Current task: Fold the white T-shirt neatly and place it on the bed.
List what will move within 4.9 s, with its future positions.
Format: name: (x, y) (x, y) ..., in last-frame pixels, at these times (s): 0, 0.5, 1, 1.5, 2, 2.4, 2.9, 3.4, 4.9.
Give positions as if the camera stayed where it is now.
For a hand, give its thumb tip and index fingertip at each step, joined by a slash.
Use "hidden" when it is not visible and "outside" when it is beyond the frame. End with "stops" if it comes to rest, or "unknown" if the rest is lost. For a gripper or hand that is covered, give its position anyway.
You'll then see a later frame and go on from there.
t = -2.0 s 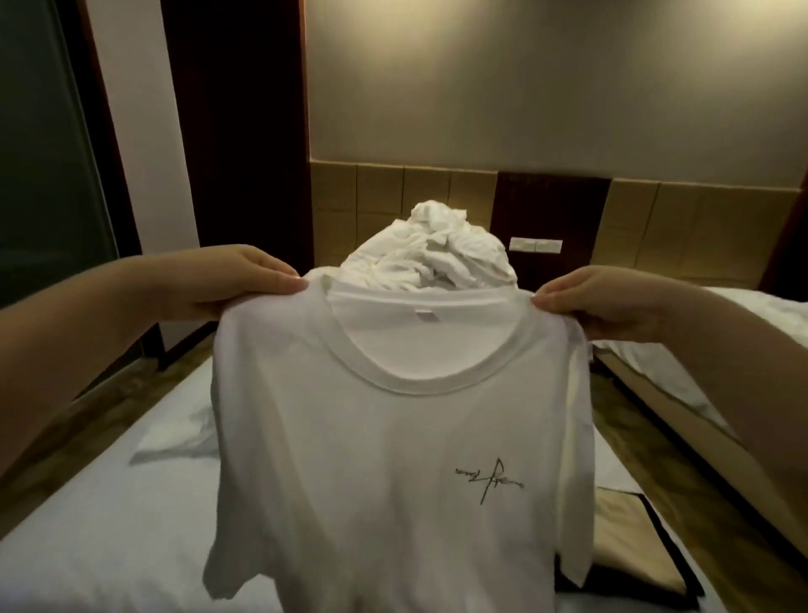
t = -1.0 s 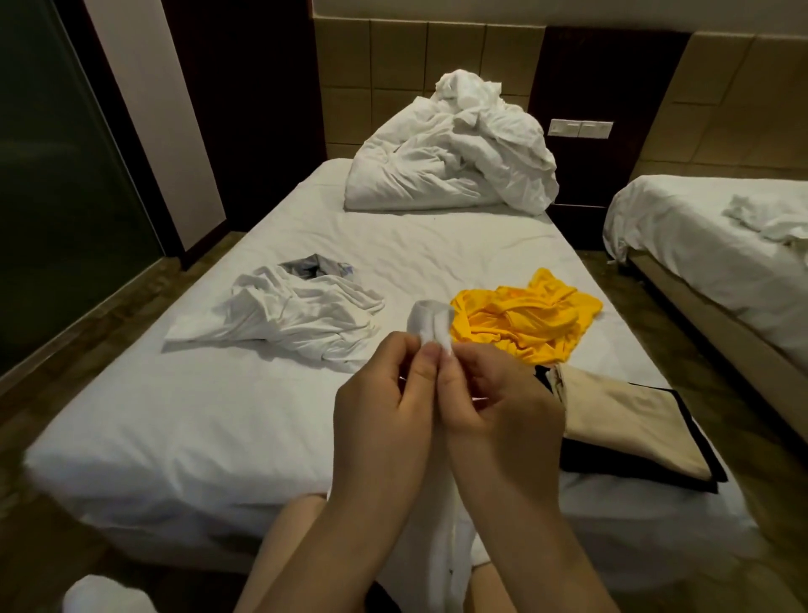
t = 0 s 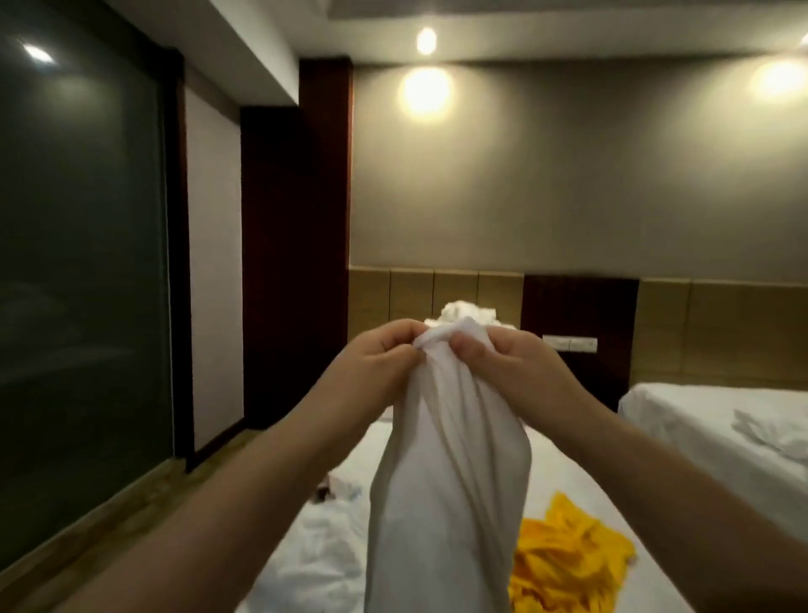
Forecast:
white T-shirt with small black logo: (448, 487) (452, 406) (486, 443) (538, 457) (559, 471) (569, 488) (580, 502) (581, 541) (522, 441)
left hand: (432, 354)/(454, 361) (440, 236)/(436, 223) (457, 360)/(466, 360) (505, 401)/(506, 383) (505, 419)/(504, 410) (492, 482)/(457, 494) (527, 514)/(516, 486) (541, 511)/(533, 520) (383, 284)/(391, 278)
right hand: (441, 326)/(437, 352) (442, 184)/(445, 203) (495, 204)/(502, 217) (538, 220)/(547, 232) (583, 234)/(593, 239) (612, 250)/(621, 262) (573, 287)/(578, 296) (571, 334)/(573, 339) (606, 257)/(604, 241)

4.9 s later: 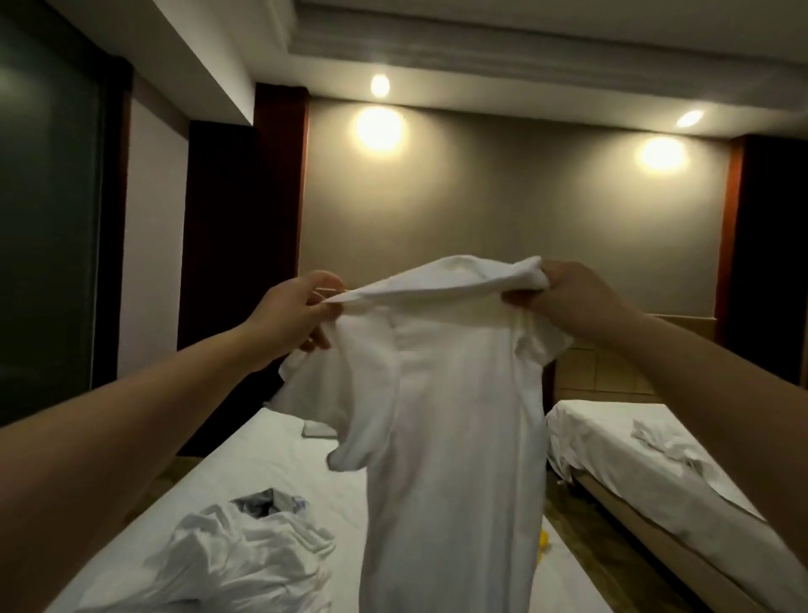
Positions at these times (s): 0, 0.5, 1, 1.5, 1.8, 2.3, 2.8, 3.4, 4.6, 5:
white T-shirt with small black logo: (444, 423) (437, 481) (432, 496) (398, 327) (384, 326) (390, 458) (383, 410) (403, 445) (415, 480) (396, 463)
left hand: (343, 305)/(349, 300) (344, 389)/(340, 365) (330, 452)/(349, 448) (354, 271)/(351, 262) (313, 289)/(311, 298) (308, 341)/(305, 346) (301, 300)/(297, 314) (316, 372)/(316, 364) (299, 410)/(306, 400) (336, 359)/(330, 358)
right hand: (501, 291)/(502, 279) (482, 393)/(475, 369) (480, 437)/(466, 427) (436, 256)/(450, 247) (448, 295)/(447, 271) (443, 343)/(448, 350) (466, 299)/(471, 306) (476, 321)/(486, 320) (491, 398)/(476, 390) (445, 344)/(453, 350)

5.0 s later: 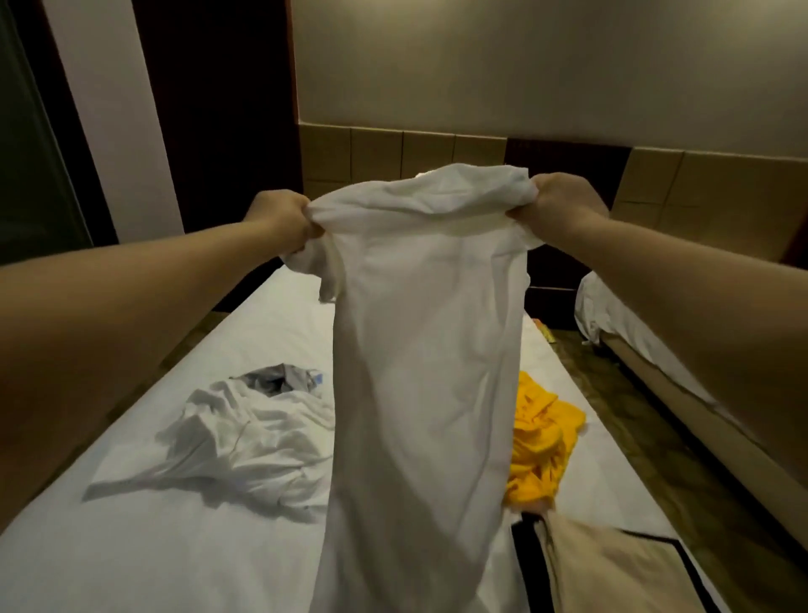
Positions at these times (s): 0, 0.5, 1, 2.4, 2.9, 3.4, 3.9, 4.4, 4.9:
white T-shirt with small black logo: (423, 373) (429, 268) outside outside outside outside (424, 601) (418, 599) (418, 568)
left hand: (328, 222)/(319, 222) (288, 241)/(281, 239) outside (328, 577)/(332, 559) (369, 481)/(366, 460) (392, 436)/(392, 437) (363, 427)/(369, 427) (362, 429)/(360, 433) (363, 406)/(364, 405)
right hand: (507, 197)/(518, 208) (538, 221)/(550, 214) outside (484, 562)/(491, 568) (430, 458)/(436, 467) (402, 444)/(397, 418) (419, 444)/(424, 435) (450, 431)/(465, 429) (457, 404)/(463, 404)

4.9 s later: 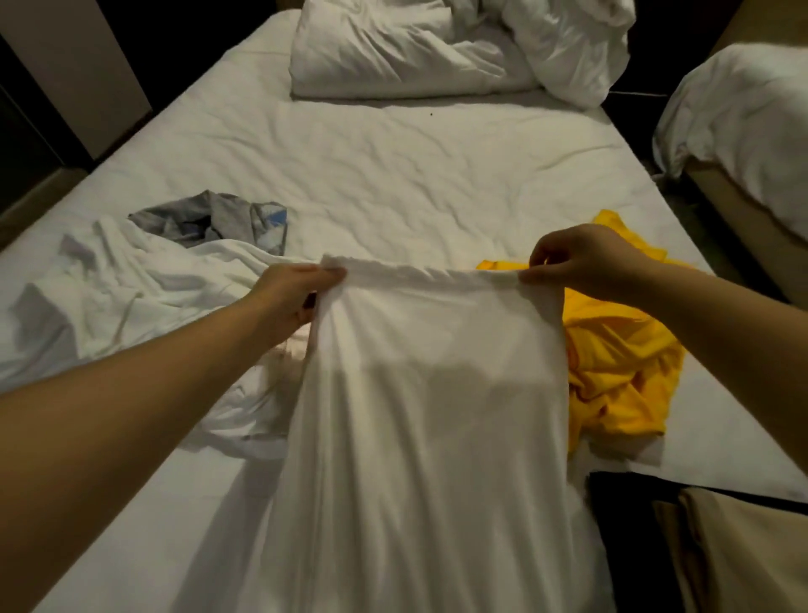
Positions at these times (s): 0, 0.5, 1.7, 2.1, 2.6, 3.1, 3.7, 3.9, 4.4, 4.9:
white T-shirt with small black logo: (429, 436) (443, 394) (428, 440) (433, 447) (430, 460) (436, 459) (430, 466) (431, 470) stops
left hand: (341, 273)/(344, 270) (344, 226)/(342, 211) (359, 399)/(334, 418) (325, 412)/(315, 413) (308, 415)/(298, 421) (314, 394)/(297, 404) (336, 485)/(319, 518) (341, 568)/(316, 598) (301, 598)/(284, 585) outside
right hand: (518, 273)/(529, 273) (516, 218)/(525, 214) (486, 436)/(519, 387) (529, 410)/(543, 409) (528, 414)/(531, 423) (495, 442)/(523, 434) (500, 502)/(529, 495) (510, 549)/(541, 534) outside outside

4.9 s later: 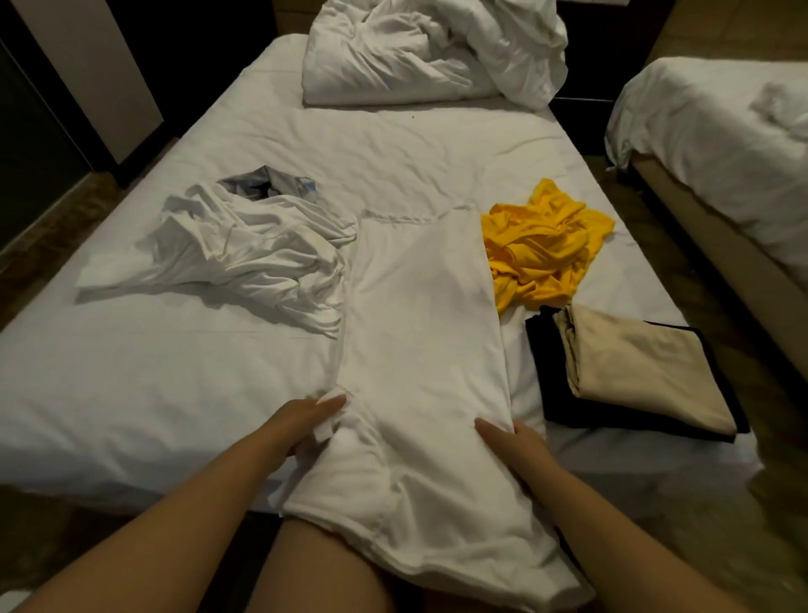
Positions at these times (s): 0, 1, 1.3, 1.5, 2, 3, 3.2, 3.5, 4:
white T-shirt with small black logo: (423, 398) (418, 404) (413, 409) (412, 414) (413, 411) (424, 431) (423, 425) (423, 414) (418, 436)
left hand: (350, 391)/(331, 408) (296, 440)/(307, 454) (268, 481)/(270, 480) (240, 480)/(239, 484) (300, 467)/(289, 470) (346, 552)/(374, 506) (339, 567)/(381, 521) (335, 527)/(387, 504) (310, 541)/(301, 521)
right hand: (476, 419)/(493, 421) (496, 481)/(529, 437) (415, 581)/(426, 504) outside/(427, 524) (448, 568)/(445, 554) (424, 587)/(403, 532) (463, 573)/(444, 528) (513, 557)/(495, 537) (538, 596)/(512, 550)

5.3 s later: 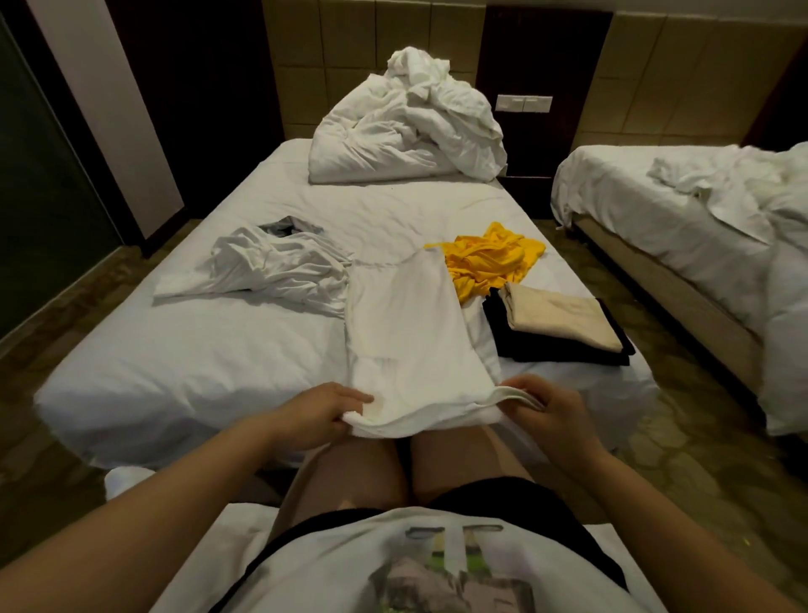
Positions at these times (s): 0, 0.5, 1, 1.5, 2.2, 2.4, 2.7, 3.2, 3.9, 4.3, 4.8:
white T-shirt with small black logo: (410, 348) (401, 383) (397, 291) (399, 345) (399, 331) (400, 330) (402, 333) (409, 364) (407, 359) (407, 331) (408, 347)
left hand: (349, 426)/(368, 413) (322, 444)/(350, 450) (347, 256)/(366, 271) (359, 310)/(354, 301) (365, 368)/(343, 361) (355, 382)/(342, 360) (338, 391)/(349, 375) (349, 427)/(356, 411) (320, 409)/(331, 400) (343, 310)/(345, 315) (350, 302)/(349, 315)
right hand: (498, 397)/(497, 397) (494, 436)/(488, 430) (444, 236)/(448, 225) (439, 283)/(448, 277) (437, 372)/(466, 350) (457, 379)/(470, 358) (465, 372)/(465, 361) (482, 396)/(480, 396) (482, 406)/(474, 401) (468, 315)/(468, 319) (446, 309)/(448, 313)

